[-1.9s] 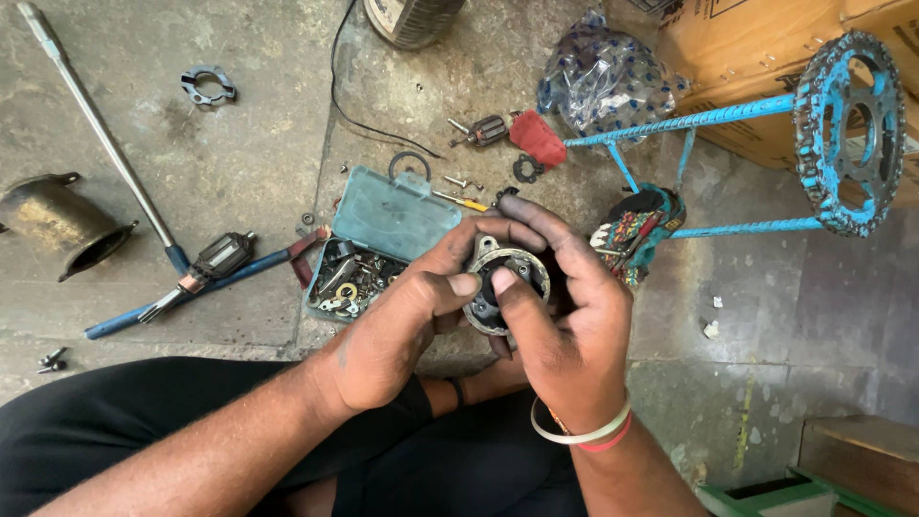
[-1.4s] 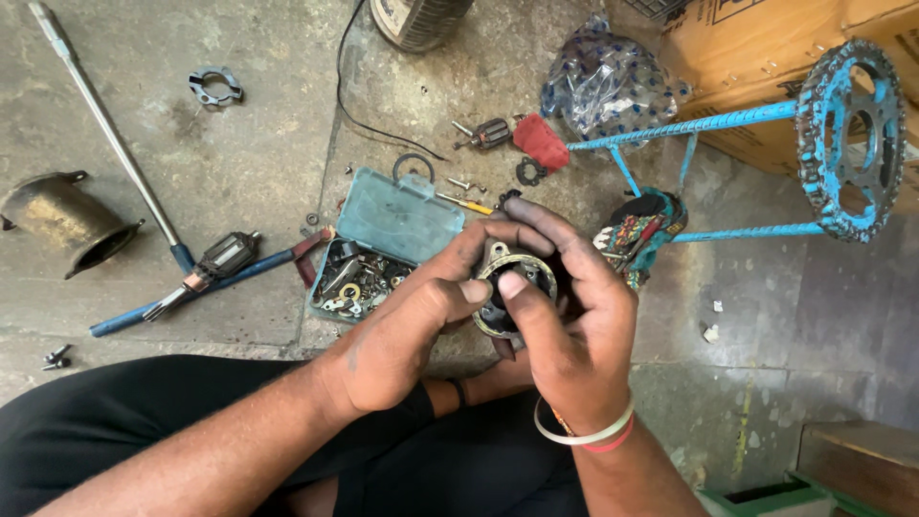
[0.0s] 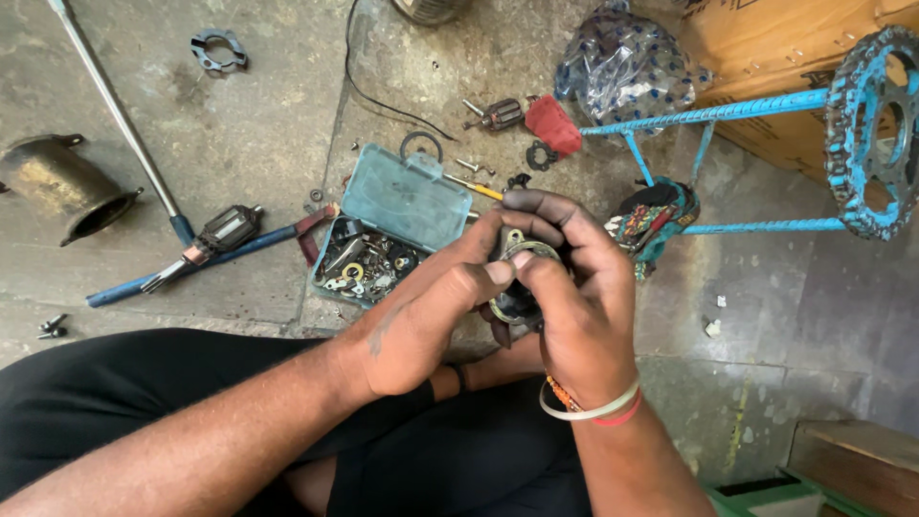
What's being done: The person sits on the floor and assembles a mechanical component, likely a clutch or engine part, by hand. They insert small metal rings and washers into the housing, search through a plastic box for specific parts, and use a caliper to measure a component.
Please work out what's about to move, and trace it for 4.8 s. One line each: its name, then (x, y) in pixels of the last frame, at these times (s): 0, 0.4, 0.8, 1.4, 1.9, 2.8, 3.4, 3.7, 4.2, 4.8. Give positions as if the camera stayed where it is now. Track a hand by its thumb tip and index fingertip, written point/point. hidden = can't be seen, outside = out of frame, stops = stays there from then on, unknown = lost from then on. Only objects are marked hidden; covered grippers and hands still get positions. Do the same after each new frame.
round metal motor end housing: (523, 281) (523, 280) (520, 267) (520, 270) (512, 250) (477, 237) (477, 243) (471, 248) (457, 238) (468, 244)
left hand: (502, 269)/(547, 244) (499, 268)/(545, 236) (486, 237)/(543, 226) (483, 249)/(541, 231) (472, 221)/(536, 197) (467, 208)/(498, 215) (483, 184)/(477, 250) (484, 188)/(469, 257) (450, 160)/(451, 257) (448, 164)/(460, 262)
right hand: (528, 257)/(515, 201) (525, 252)/(515, 197) (530, 248)/(525, 186) (511, 261)/(533, 187) (524, 251)/(551, 214) (498, 220)/(511, 202) (504, 216)/(522, 200) (495, 230)/(515, 211) (511, 254)/(492, 220) (510, 247)/(507, 213)

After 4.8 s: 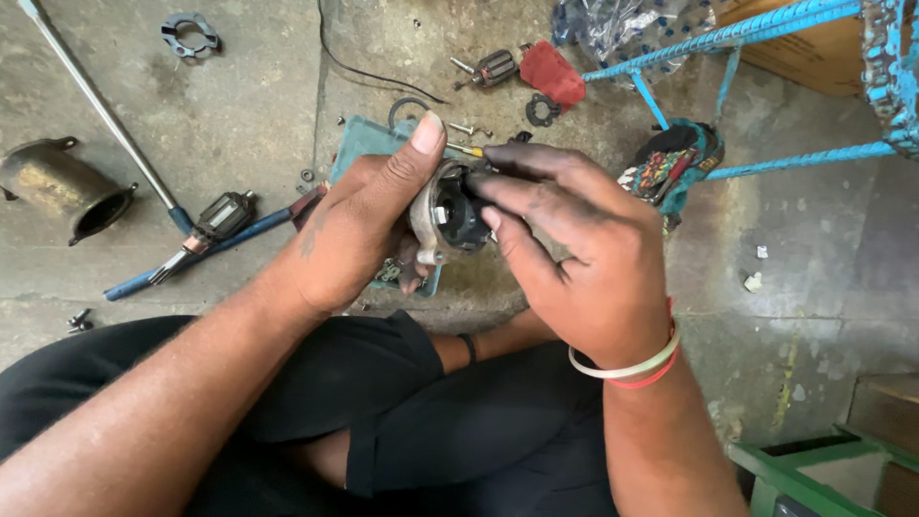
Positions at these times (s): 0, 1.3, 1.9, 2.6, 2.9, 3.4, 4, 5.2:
round metal motor end housing: (449, 210) (481, 206) (489, 205) (489, 200) (497, 202) (498, 199) (497, 197) (492, 203)
left hand: (418, 126)/(449, 230) (439, 182)/(504, 147) (443, 189)/(508, 145) (446, 186)/(509, 137) (457, 187)/(514, 138) (461, 184)/(518, 133) (459, 184)/(516, 132) (460, 193)/(517, 140)
right hand: (494, 209)/(483, 172) (500, 239)/(493, 186) (514, 245)/(496, 205) (521, 241)/(498, 196) (521, 243)/(497, 191) (522, 237)/(507, 187) (517, 233)/(509, 180) (508, 231)/(499, 181)

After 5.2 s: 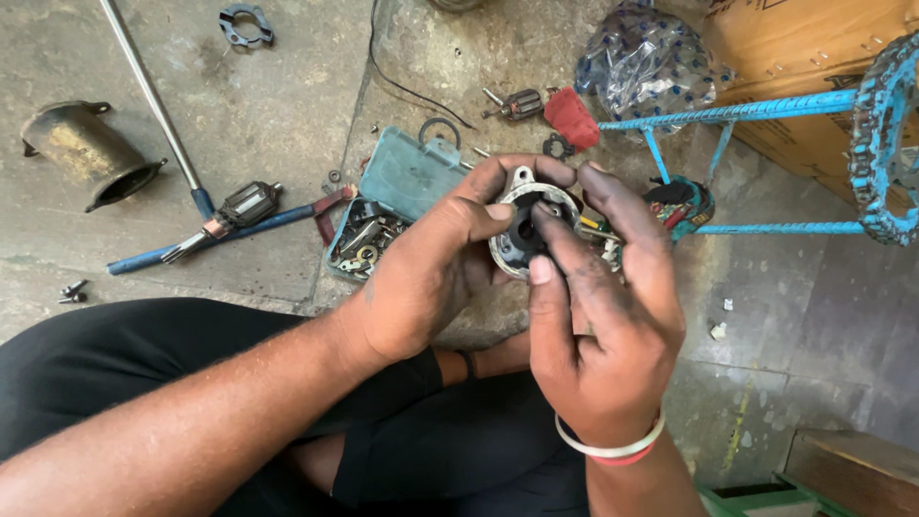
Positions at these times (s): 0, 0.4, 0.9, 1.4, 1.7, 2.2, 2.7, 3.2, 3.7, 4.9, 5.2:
round metal motor end housing: (533, 228) (512, 233) (498, 234) (485, 228) (482, 218) (487, 226) (486, 228) (499, 231) (508, 231) stops
left hand: (505, 215)/(560, 175) (487, 220)/(540, 187) (472, 221)/(516, 193) (464, 199)/(502, 176) (457, 190)/(506, 170) (470, 194)/(510, 185) (481, 199)/(514, 189) (490, 212)/(529, 179) (499, 215)/(536, 171) (499, 224)/(534, 169) (496, 224)/(534, 171)
right hand: (545, 256)/(546, 210) (520, 289)/(519, 222) (513, 278)/(513, 230) (514, 270)/(519, 217) (520, 262)/(540, 199) (530, 266)/(547, 202) (527, 268)/(536, 203) (534, 266)/(547, 201) (548, 264)/(559, 202) stops

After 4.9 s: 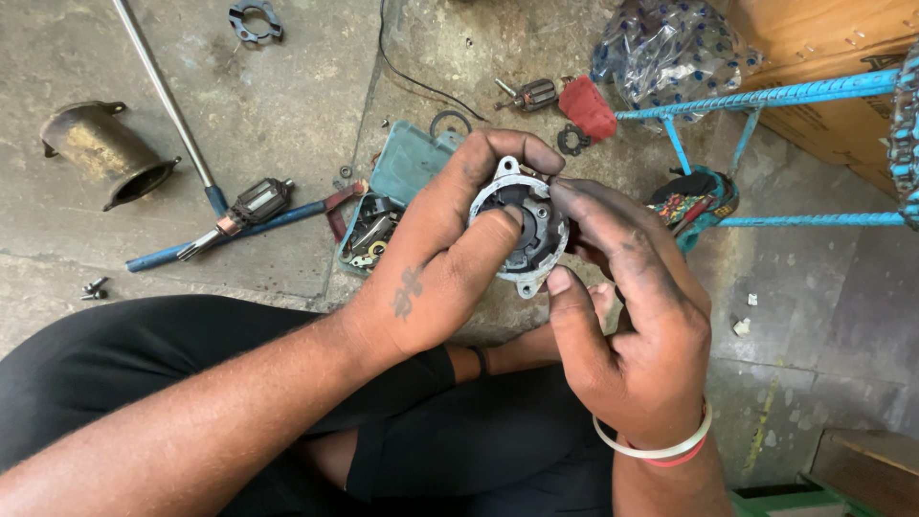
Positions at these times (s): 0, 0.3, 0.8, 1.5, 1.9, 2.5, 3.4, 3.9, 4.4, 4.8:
round metal motor end housing: (518, 225) (519, 226) (519, 226) (518, 221) (523, 222) (525, 222) (516, 189) (421, 32) (322, 102) (309, 124)
small black motor piece: hidden hidden hidden hidden hidden hidden hidden (507, 217) (528, 183) (545, 155)
left hand: (511, 219)/(546, 162) (508, 219)/(546, 163) (505, 215)/(546, 164) (489, 186)/(546, 160) (491, 170)/(548, 161) (499, 182)/(550, 166) (492, 180)/(547, 129) (418, 62)/(416, 39) (325, 78)/(324, 74) (519, 154)/(508, 142)
right hand: (561, 261)/(570, 203) (560, 263)/(571, 201) (559, 263)/(570, 192) (565, 266)/(569, 212) (542, 274)/(546, 204) (538, 273)/(542, 206) (641, 215)/(587, 167) (543, 193)/(500, 166) (548, 167)/(547, 106) (552, 152)/(569, 78)

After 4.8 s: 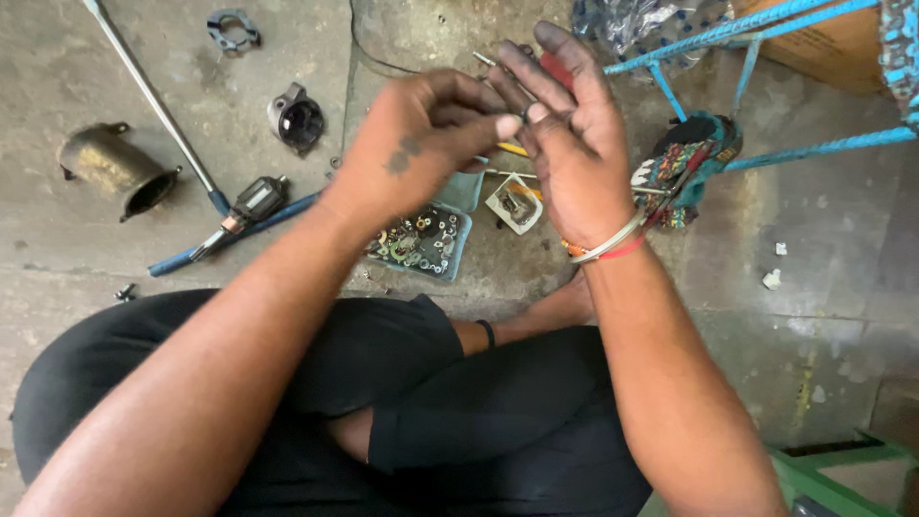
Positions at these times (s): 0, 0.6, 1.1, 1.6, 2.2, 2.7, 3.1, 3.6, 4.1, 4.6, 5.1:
small black motor piece: (526, 119) (515, 131) (488, 75) (525, 47) (505, 55) (511, 63) (533, 75) (552, 91) (518, 73) (484, 55) (508, 93)
orange and black hacksaw blade: (537, 195) (537, 195) (537, 195) (537, 195) (537, 195) (571, 228) (572, 241) (645, 166) (483, 78) (588, 102) (572, 116)
left hand: (497, 121)/(487, 112) (499, 128)/(493, 116) (476, 83)/(486, 65) (512, 57)/(526, 38) (489, 60)/(500, 45) (496, 74)/(508, 53) (517, 81)/(536, 63) (541, 106)/(558, 86) (508, 138)/(518, 118) (476, 70)/(482, 31) (504, 110)/(509, 66)
right hand: (532, 116)/(540, 38) (534, 135)/(522, 69) (573, 196)/(578, 191) (596, 209)/(600, 208) (597, 228)/(612, 222) (597, 237)/(613, 228) (597, 235)/(613, 222) (768, 169)/(771, 171) (563, 145)/(595, 88) (613, 127)/(582, 115) (600, 132)/(545, 122)

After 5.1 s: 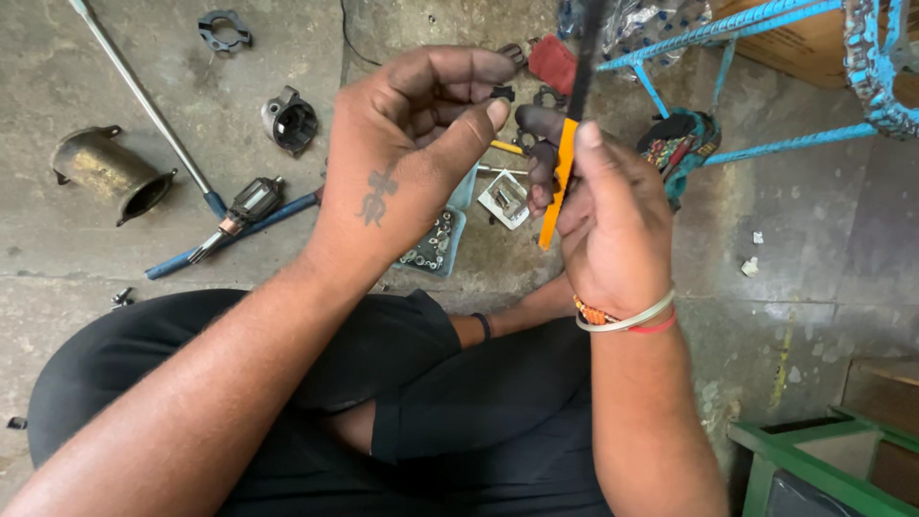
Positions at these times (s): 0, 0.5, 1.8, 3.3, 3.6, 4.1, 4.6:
small black motor piece: (503, 95) (527, 101) (520, 102) (456, 57) (442, 48) hidden hidden
orange and black hacksaw blade: (572, 122) (547, 127) (511, 139) (500, 165) (506, 153) (495, 161) (524, 161)
left hand: (499, 111)/(503, 69) (509, 113)/(520, 84) (506, 114)/(502, 54) (444, 66)/(446, 48) (432, 54)/(430, 41) (424, 70)/(427, 53) (391, 28)/(397, 18)
right hand: (590, 131)/(537, 122) (558, 142)/(552, 113) (534, 164)/(553, 91) (507, 213)/(502, 159) (504, 195)/(497, 143) (498, 197)/(490, 143) (514, 193)/(505, 148)

